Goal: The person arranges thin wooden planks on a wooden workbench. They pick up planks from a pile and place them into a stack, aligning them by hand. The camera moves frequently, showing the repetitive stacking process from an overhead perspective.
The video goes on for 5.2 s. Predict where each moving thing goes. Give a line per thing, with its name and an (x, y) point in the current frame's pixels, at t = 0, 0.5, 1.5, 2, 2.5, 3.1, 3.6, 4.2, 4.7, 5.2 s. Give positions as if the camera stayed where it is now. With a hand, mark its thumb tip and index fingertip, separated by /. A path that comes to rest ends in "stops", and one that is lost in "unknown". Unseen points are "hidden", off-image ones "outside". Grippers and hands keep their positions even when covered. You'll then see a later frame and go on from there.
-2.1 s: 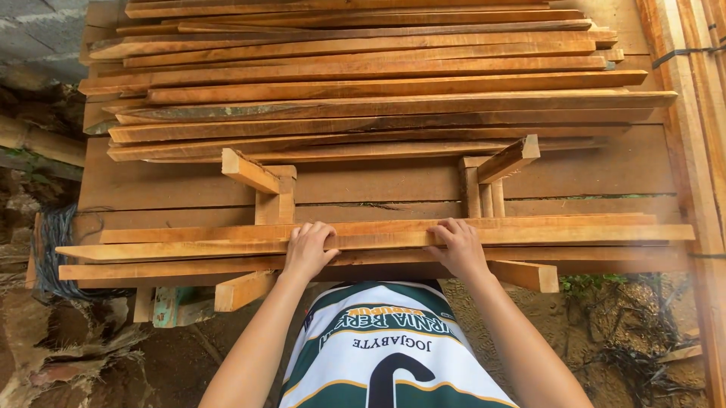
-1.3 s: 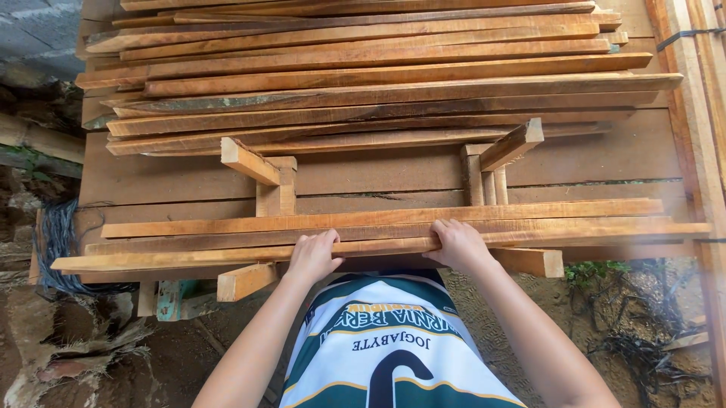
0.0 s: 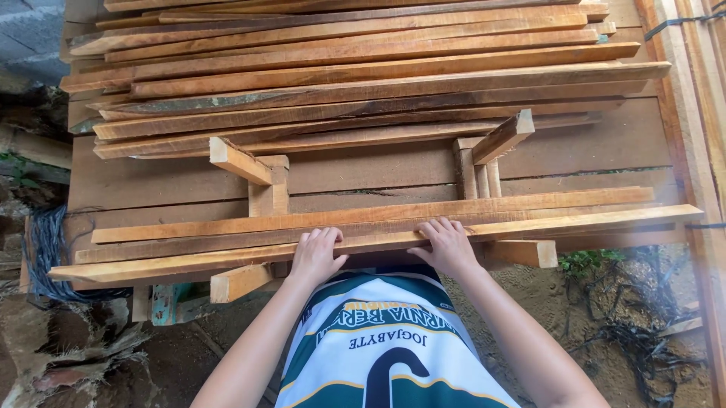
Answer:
pale plank with pointed tip: (377, 241) (379, 242) (374, 211) (366, 184) stops
plank with greenish bark edge: (382, 88) (382, 88) (382, 88) (382, 88) (376, 84) (376, 94) (373, 93) (359, 231) (366, 240) (364, 246)
left hand: (343, 258)/(338, 242) (342, 257)/(343, 239) (340, 225)/(336, 207) (333, 192)/(330, 177) (334, 105)/(325, 88) (323, 101)/(318, 88) (357, 107)/(350, 74) (361, 243)/(351, 229) (353, 253)/(349, 236) (351, 259)/(352, 240)
right hand: (415, 251)/(418, 230) (418, 249)/(418, 229) (413, 217)/(414, 198) (405, 185)/(404, 169) (399, 89)/(408, 60) (407, 96)/(413, 75) (406, 98)/(408, 73) (408, 241)/(406, 213) (402, 249)/(404, 229) (408, 254)/(407, 234)

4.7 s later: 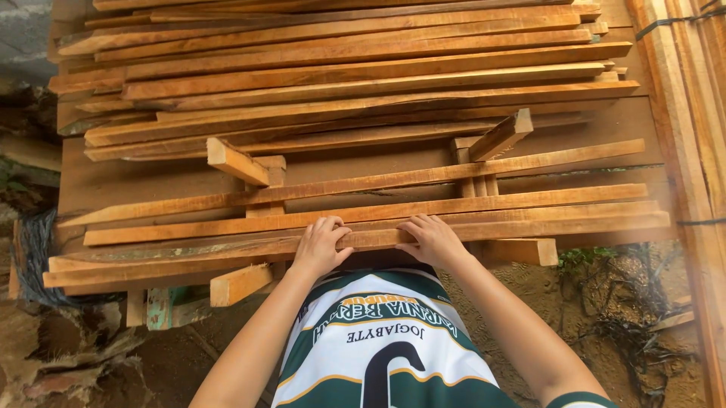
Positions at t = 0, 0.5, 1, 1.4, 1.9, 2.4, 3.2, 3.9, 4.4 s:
plank with greenish bark edge: (363, 239) (361, 244) (366, 243) (366, 243) (368, 243) (372, 218) (373, 213) (372, 211) (377, 238)
left hand: (350, 252)/(346, 235) (348, 257)/(349, 239) (352, 255)/(347, 241) (351, 257)/(349, 237) (349, 256)/(349, 238) (349, 243)/(347, 215) (344, 228)/(346, 207) (344, 225)/(342, 207) (356, 252)/(350, 236)
right hand: (399, 247)/(401, 228) (405, 253)/(404, 233) (407, 252)/(413, 230) (406, 251)/(407, 231) (408, 251)/(408, 231) (398, 232)/(404, 207) (405, 223)/(405, 202) (404, 218)/(402, 199) (414, 246)/(411, 226)

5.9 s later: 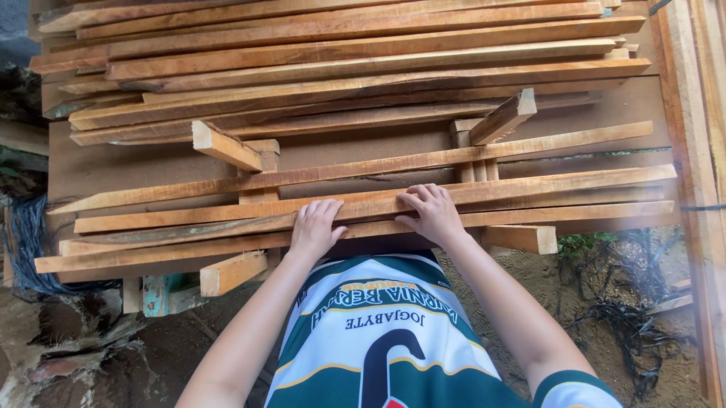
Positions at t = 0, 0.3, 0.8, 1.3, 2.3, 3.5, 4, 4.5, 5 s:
plank with greenish bark edge: (369, 207) (370, 212) (357, 185) stops
brown plank with dark patch: (361, 90) (361, 90) (361, 90) (361, 90) (356, 68) (357, 227) (357, 227) (366, 233) (362, 222)
left hand: (341, 229)/(341, 204) (339, 227)/(340, 209) (335, 197)/(335, 178) (328, 167)/(319, 162) (324, 96)/(316, 56) (332, 245)/(332, 225) (332, 243)/(331, 222) (338, 246)/(335, 220) (329, 235)/(327, 218)
right hand: (396, 218)/(402, 196) (401, 218)/(402, 198) (396, 188)/(394, 169) (393, 155)/(398, 141) (420, 78)/(424, 52) (406, 235)/(404, 215) (407, 231)/(407, 211) (410, 223)/(410, 220) (409, 226)/(412, 209)

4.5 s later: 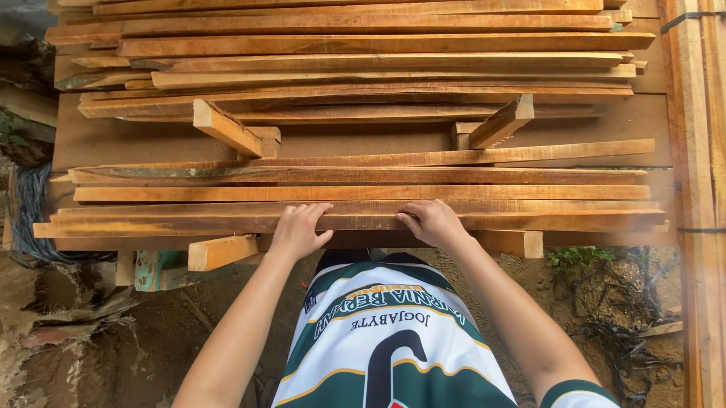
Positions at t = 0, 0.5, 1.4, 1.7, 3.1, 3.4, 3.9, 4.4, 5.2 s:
plank with greenish bark edge: (358, 176) (358, 176) (358, 176) (358, 176) (360, 183) (345, 172) (358, 185) (354, 190) (365, 190)
brown plank with dark patch: (357, 222) (354, 211) (348, 203) (354, 205) stops
left hand: (329, 233)/(329, 207) (321, 222)/(321, 205) (326, 217)/(325, 196) (325, 216)/(326, 196) (329, 190)/(324, 176) (326, 181)/(322, 168) (335, 211)/(320, 172) (328, 216)/(321, 180) (331, 216)/(324, 178)
right hand: (402, 216)/(402, 213) (401, 219)/(405, 203) (390, 211)/(394, 191) (390, 213)/(393, 193) (396, 187)/(400, 171) (399, 175)/(401, 163) (382, 185)/(387, 176) (380, 194)/(386, 179) (379, 213)/(381, 178)

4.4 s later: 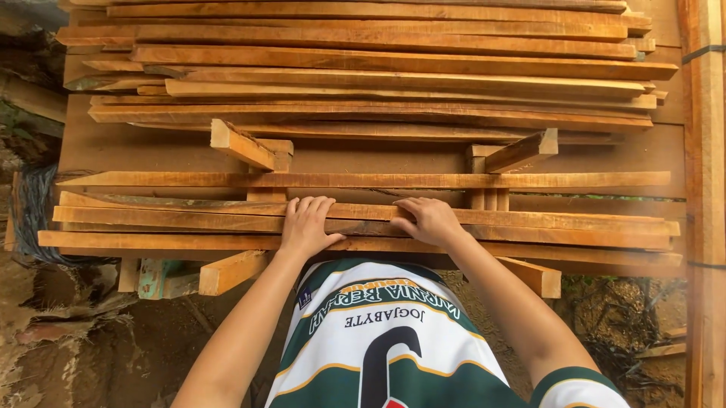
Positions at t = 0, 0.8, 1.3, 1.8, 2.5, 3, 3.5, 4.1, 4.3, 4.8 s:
pale plank with pointed tip: (369, 180) (369, 180) (371, 177) (370, 217) (370, 242) (371, 242) stops
left hand: (339, 237)/(332, 200) (342, 237)/(336, 200) (347, 190)/(332, 164) (328, 231)/(329, 214) (343, 254)/(334, 211) (339, 253)/(340, 232) (345, 263)/(346, 242) (339, 257)/(343, 238) (341, 257)/(343, 242) (347, 258)/(350, 239)
right hand: (393, 221)/(399, 204) (390, 237)/(394, 201) (403, 187)/(411, 172) (414, 233)/(419, 212) (408, 254)/(416, 222) (405, 252)/(409, 234) (406, 255)/(406, 248) (408, 257)/(408, 237) (407, 252)/(409, 245) (398, 256)/(397, 237)

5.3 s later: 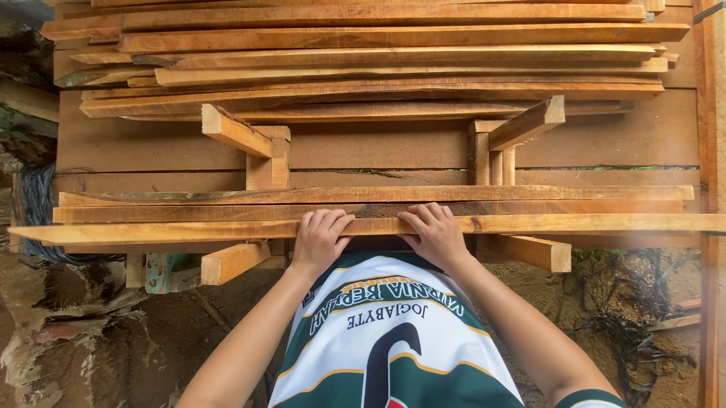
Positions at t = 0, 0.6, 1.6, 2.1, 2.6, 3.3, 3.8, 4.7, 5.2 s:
pale plank with pointed tip: (372, 226) (368, 184) (370, 168) (370, 168) (370, 168) (370, 168) (370, 168) (367, 178) (368, 191)
plank with greenish bark edge: (375, 194) (375, 194) (369, 196) (373, 205) (374, 228) (373, 213) (371, 211) stops
left hand: (351, 234)/(352, 217) (362, 206)/(353, 180) (353, 209)/(351, 192) (346, 225)/(348, 206) (342, 237)/(342, 229) (345, 222)/(343, 206) (354, 239)/(347, 200) (366, 218)/(343, 177) (350, 206)/(338, 187)
right hand: (403, 233)/(402, 213) (397, 184)/(402, 175) (408, 206)/(414, 186) (413, 223)/(416, 202) (407, 241)/(414, 223) (401, 206)/(408, 204) (391, 219)/(398, 200) (391, 183)/(402, 171) (396, 193)/(401, 184)

